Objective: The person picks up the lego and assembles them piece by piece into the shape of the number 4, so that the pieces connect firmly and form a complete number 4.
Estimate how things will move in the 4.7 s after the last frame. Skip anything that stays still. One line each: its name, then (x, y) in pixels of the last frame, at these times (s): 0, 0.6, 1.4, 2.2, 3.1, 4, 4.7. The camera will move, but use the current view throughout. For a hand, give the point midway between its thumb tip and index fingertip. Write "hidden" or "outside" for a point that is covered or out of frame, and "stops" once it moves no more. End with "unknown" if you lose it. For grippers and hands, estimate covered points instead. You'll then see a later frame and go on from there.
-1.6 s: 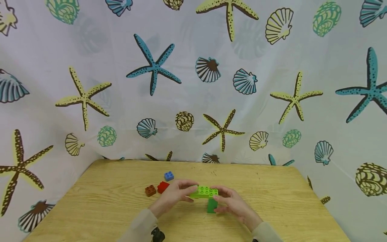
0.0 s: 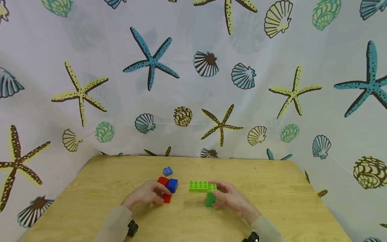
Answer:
short red lego brick: (167, 198) (167, 199) (167, 199) (176, 182) (198, 179) (212, 183) (212, 185)
left hand: (159, 190) (161, 192) (161, 192) (172, 175) (190, 172) (203, 177) (203, 179)

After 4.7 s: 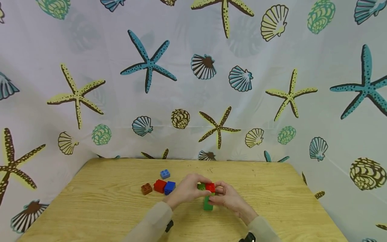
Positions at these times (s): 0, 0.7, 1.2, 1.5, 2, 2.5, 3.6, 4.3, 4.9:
left hand: (201, 181) (200, 182) (200, 183) (200, 183) (200, 183) (197, 174) (170, 177) (166, 179) (166, 183)

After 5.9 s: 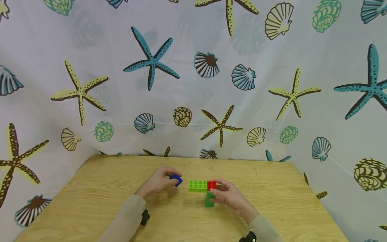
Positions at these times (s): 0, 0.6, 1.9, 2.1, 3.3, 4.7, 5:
dark blue lego brick: (176, 179) (180, 176) (192, 171) (196, 172) (211, 179) stops
left hand: (172, 172) (175, 171) (186, 164) (189, 165) (201, 172) stops

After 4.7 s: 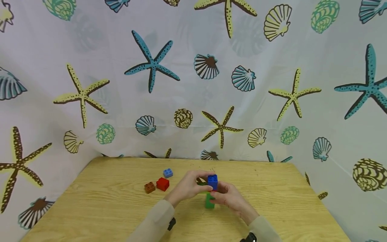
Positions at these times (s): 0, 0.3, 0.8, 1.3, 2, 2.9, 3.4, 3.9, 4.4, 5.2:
lime and green lego assembly: (208, 197) (208, 197) (206, 193) (205, 191) (207, 191) stops
tall red lego brick: (163, 184) (163, 184) (163, 184) (163, 184) (163, 184) (163, 184) (166, 183) (171, 178) (177, 174) (187, 172)
left hand: (203, 174) (202, 174) (198, 173) (187, 167) (169, 167) (157, 175) (161, 176) (166, 170) (172, 167) (181, 166)
right hand: (198, 180) (199, 179) (199, 177) (199, 176) (200, 176) (202, 174) (203, 173) stops

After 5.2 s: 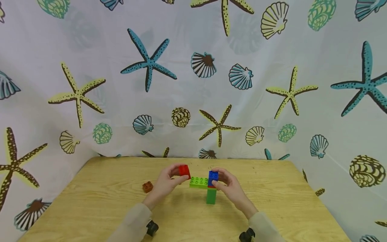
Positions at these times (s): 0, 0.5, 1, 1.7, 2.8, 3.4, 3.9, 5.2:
tall red lego brick: (184, 171) (192, 175) (194, 175) stops
left hand: (178, 165) (185, 168) (188, 168) (188, 170) (189, 167) (185, 164) (177, 163) (146, 172)

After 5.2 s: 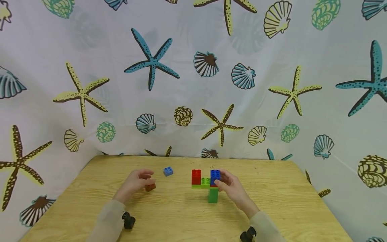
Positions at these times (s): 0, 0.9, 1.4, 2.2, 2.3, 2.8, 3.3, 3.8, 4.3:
brown lego brick: (150, 186) (150, 185) (150, 185) (161, 178) (163, 176) (176, 167) (184, 161) (195, 158) (203, 164)
left hand: (149, 170) (147, 177) (148, 178) (157, 171) (159, 169) (170, 160) (177, 156) (187, 153) (195, 157)

